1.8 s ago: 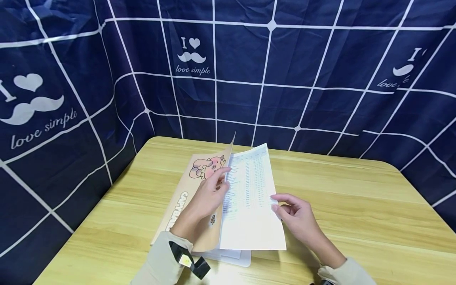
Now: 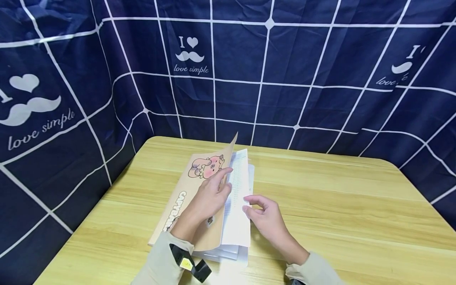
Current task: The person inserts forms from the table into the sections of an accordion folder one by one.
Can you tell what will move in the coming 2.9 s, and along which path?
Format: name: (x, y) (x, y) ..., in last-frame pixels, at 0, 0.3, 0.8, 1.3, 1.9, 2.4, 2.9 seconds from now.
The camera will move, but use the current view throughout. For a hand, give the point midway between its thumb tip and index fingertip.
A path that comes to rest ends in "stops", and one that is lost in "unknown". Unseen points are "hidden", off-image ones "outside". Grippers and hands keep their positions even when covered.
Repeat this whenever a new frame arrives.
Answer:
left hand: (238, 176) (238, 176) (239, 176) (240, 178) (244, 188) (246, 200) unknown
right hand: (250, 206) (244, 209) (237, 211) (237, 214) (243, 212) (247, 215) unknown

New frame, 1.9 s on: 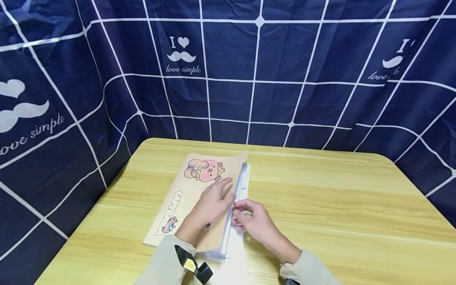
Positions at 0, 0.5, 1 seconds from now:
left hand: (240, 187) (242, 199) unknown

